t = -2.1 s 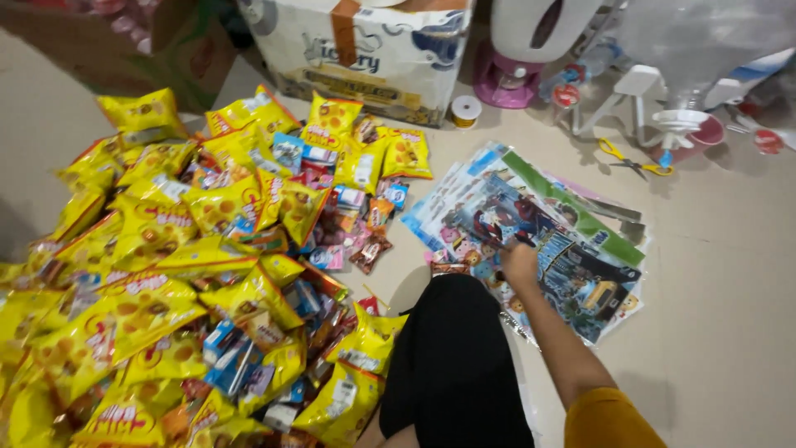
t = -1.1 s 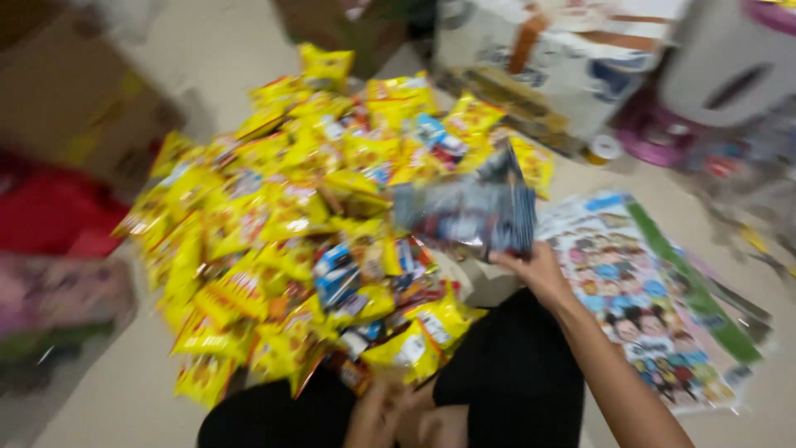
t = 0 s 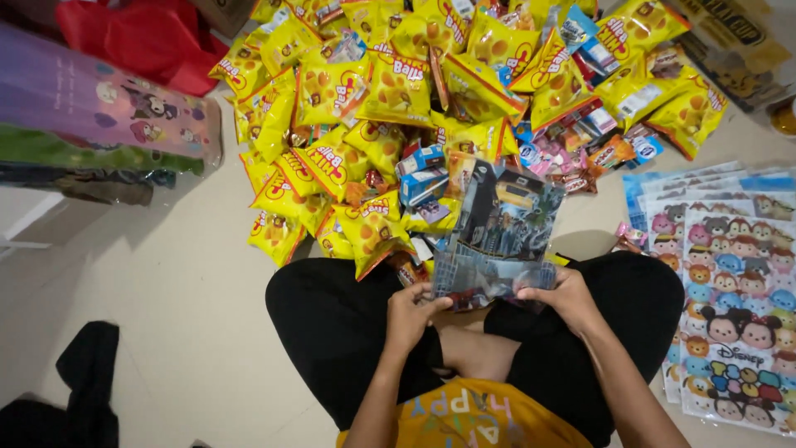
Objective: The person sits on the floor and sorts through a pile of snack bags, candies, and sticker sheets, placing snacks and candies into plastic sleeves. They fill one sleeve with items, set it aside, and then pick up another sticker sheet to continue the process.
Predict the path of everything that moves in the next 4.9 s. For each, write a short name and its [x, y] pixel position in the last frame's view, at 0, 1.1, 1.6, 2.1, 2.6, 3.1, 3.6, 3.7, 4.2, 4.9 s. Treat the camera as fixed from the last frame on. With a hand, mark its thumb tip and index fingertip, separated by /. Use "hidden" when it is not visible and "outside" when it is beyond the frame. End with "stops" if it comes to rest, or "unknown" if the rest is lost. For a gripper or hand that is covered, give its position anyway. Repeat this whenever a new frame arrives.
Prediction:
Spider-Man plastic sleeve: [500, 236] [485, 264] [487, 254] [477, 260] [480, 254] [483, 250] [483, 258] [484, 260] [480, 259] [476, 263]
blue and pink milk carton: [535, 157] [535, 157] [535, 157] [535, 157] [592, 159] [450, 330] [463, 316] [464, 316] [467, 308] [465, 303]
brown candy packet: [573, 182] [573, 182] [573, 182] [573, 182] [573, 182] [573, 182] [573, 182] [573, 182] [573, 182] [560, 195]
left hand: [447, 303]/[439, 292] [414, 334]/[447, 319] [432, 334]/[462, 323] [454, 323]/[450, 307] [432, 324]/[453, 311] [436, 360]/[442, 312] [437, 337]/[455, 300] [437, 334]/[456, 301] [432, 315]/[453, 293] [444, 315]/[445, 286]
right hand: [513, 296]/[521, 287] [523, 317]/[503, 306] [553, 204]/[543, 200] [521, 181]/[538, 151] [596, 177]/[569, 160] [457, 357]/[440, 309] [479, 335]/[470, 304] [479, 330]/[469, 302] [496, 319]/[488, 297] [565, 210]/[558, 179]

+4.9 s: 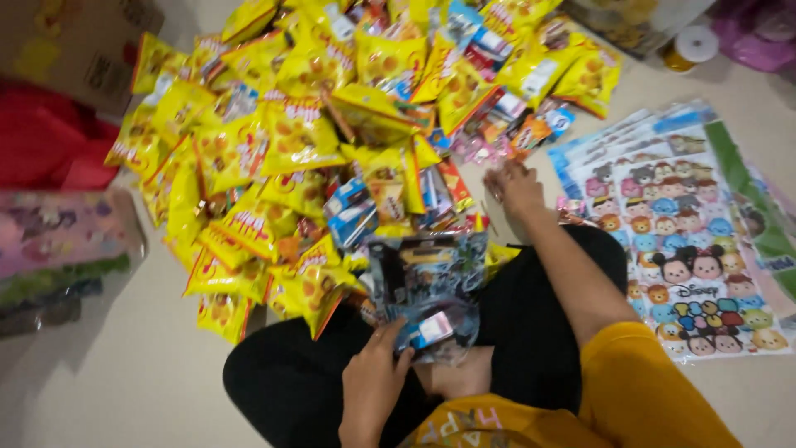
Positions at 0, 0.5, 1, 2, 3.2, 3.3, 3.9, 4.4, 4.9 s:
blue and pink milk carton: [429, 331] [426, 330] [414, 339] [426, 332] [423, 336] [423, 336] [425, 339] [419, 338] [427, 325]
brown candy packet: [498, 184] [494, 189] [440, 339] [440, 346] [438, 352] [437, 353] [439, 356] [436, 357] [450, 347]
long orange-red wafer packet: [455, 187] [455, 187] [455, 187] [452, 189] hidden hidden [432, 315] [432, 338] [445, 332]
left hand: [411, 351]/[405, 319] [400, 353]/[402, 322] [400, 366]/[400, 327] [406, 356]/[404, 321] [404, 362]/[404, 328] stops
right hand: [506, 197]/[491, 169] [497, 199]/[492, 181] [456, 345]/[436, 329] [457, 187]/[445, 178] [494, 206]/[501, 196] [496, 210]/[504, 199] [437, 317]/[431, 310] [449, 334]/[446, 329] [458, 278]/[446, 270]

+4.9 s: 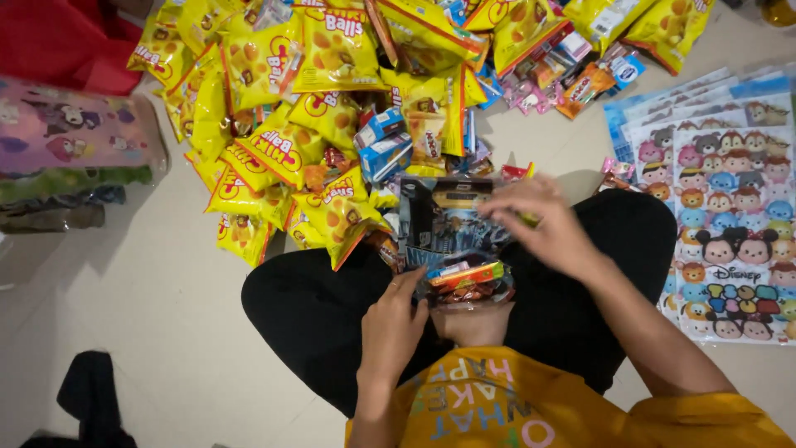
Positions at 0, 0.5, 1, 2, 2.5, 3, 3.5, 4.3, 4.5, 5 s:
Spider-Man plastic sleeve: [454, 230] [460, 229] [457, 228] [457, 226] [457, 229] [459, 228] [460, 227] [457, 232] [441, 240] [443, 227]
red Good Time cookie packet: hidden hidden [545, 71] [530, 144] [454, 289] [452, 287] [464, 276] [464, 277] [465, 279] hidden
yellow Chiki Balls snack bag: [526, 32] [526, 32] [526, 32] [526, 32] [526, 32] [526, 32] [545, 63] [554, 95] [490, 188] [454, 279]
left hand: [422, 302]/[425, 267] [421, 306]/[426, 268] [421, 309]/[429, 269] [420, 301]/[429, 263] [419, 309]/[425, 272] [424, 310]/[428, 272] [423, 305]/[427, 266] [430, 288]/[428, 276] [428, 283]/[424, 274] [415, 297]/[424, 273]
right hand: [491, 222]/[481, 212] [548, 129]/[541, 121] [544, 77]/[542, 59] [523, 159]/[506, 143] [457, 289]/[453, 279] [460, 273]/[464, 271] [557, 79]/[531, 34] [548, 89]/[596, 65] [497, 198]/[519, 141] [465, 283]/[458, 255]

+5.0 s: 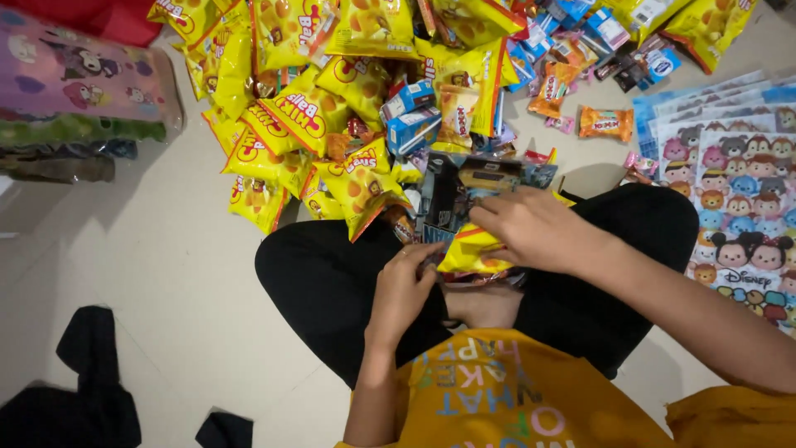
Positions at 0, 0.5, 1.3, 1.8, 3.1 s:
Spider-Man plastic sleeve: [466, 199] [481, 202] [480, 200] [484, 199] [482, 123]
yellow Chiki Balls snack bag: [476, 250] [491, 257] [480, 253] [492, 271] [438, 96]
left hand: [432, 268]/[443, 245] [431, 264]/[446, 243] [430, 275]/[441, 248] [399, 289]/[430, 250] [289, 95]/[323, 44]
right hand: [484, 257]/[480, 228] [580, 194]/[579, 166] [518, 247]/[521, 240] [554, 249]/[551, 228] outside

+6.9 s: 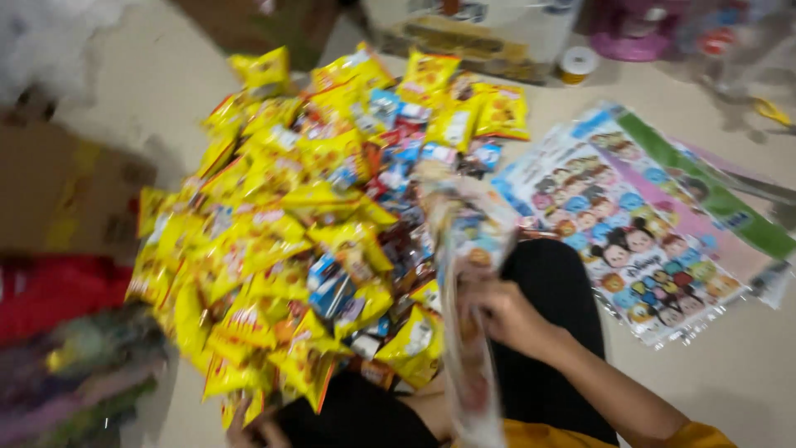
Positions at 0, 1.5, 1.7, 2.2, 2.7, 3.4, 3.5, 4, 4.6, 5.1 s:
Disney Tsum Tsum plastic sleeve: [465, 292] [381, 363] [382, 364] [359, 381] [348, 393] [370, 369] [364, 369] [375, 364] stops
blue and white milk carton: hidden [421, 246] [421, 246] [421, 246] [421, 246] [421, 246] [421, 246] [435, 229] [397, 411] [438, 409]
left hand: [265, 410]/[246, 401] [399, 414]/[394, 407] [407, 407]/[394, 395] [386, 435]/[386, 425] [399, 422]/[401, 425] [426, 442]/[419, 444] [422, 425]/outside [412, 446]/[400, 431] [427, 445]/[410, 416] [416, 441]/[413, 402]
right hand: [490, 313]/[463, 317] [458, 381]/[457, 365] [458, 374]/[457, 356] [460, 390]/[451, 361] [432, 415]/[429, 424] [452, 293]/[450, 303] [430, 230]/[433, 225] [438, 233]/[433, 218] [411, 433]/[382, 404] [451, 404]/[437, 391]

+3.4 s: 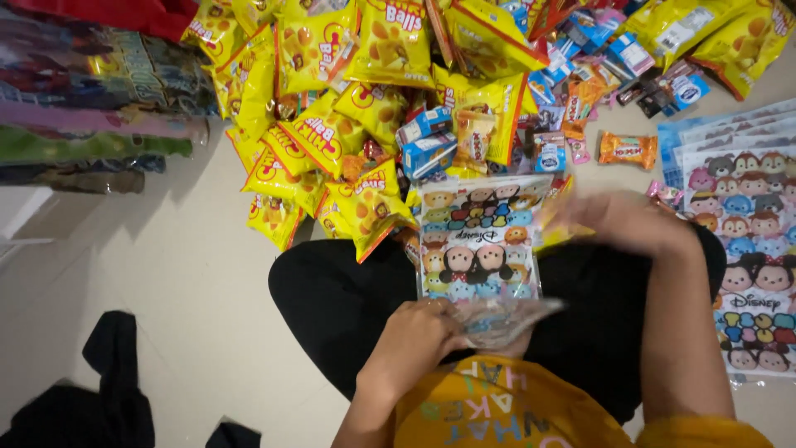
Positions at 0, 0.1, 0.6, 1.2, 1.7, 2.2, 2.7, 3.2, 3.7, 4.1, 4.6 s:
Disney Tsum Tsum plastic sleeve: [483, 259] [483, 259] [483, 258] [473, 246] [478, 250] [479, 245] [476, 250] stops
blue and white milk carton: [549, 153] [549, 153] [577, 143] [472, 308] [469, 316] [477, 299] [479, 302] [481, 302] [480, 302] [465, 301] [472, 296]
orange candy packet: [627, 149] [627, 149] [627, 149] [627, 149] [627, 149] [627, 149] [627, 149] [596, 160] [525, 244] [473, 317] [466, 320]
left hand: [467, 343]/[456, 340] [473, 329]/[437, 341] [441, 336]/[437, 318] [449, 341]/[444, 308] [443, 332]/[457, 300] [442, 320]/[458, 283] [451, 326]/[463, 285] [446, 326]/[462, 288] [447, 329]/[461, 292] [439, 327]/[455, 292] [438, 326]/[456, 290]
right hand: [567, 224]/[551, 231] [575, 141]/[578, 137] [581, 149]/[577, 130] [484, 338]/[463, 295] [487, 318]/[479, 301] [504, 318]/[493, 278] [576, 182]/[578, 158] [597, 179]/[620, 156] [526, 257]/[521, 242] [484, 322]/[479, 305] [481, 332]/[472, 311]

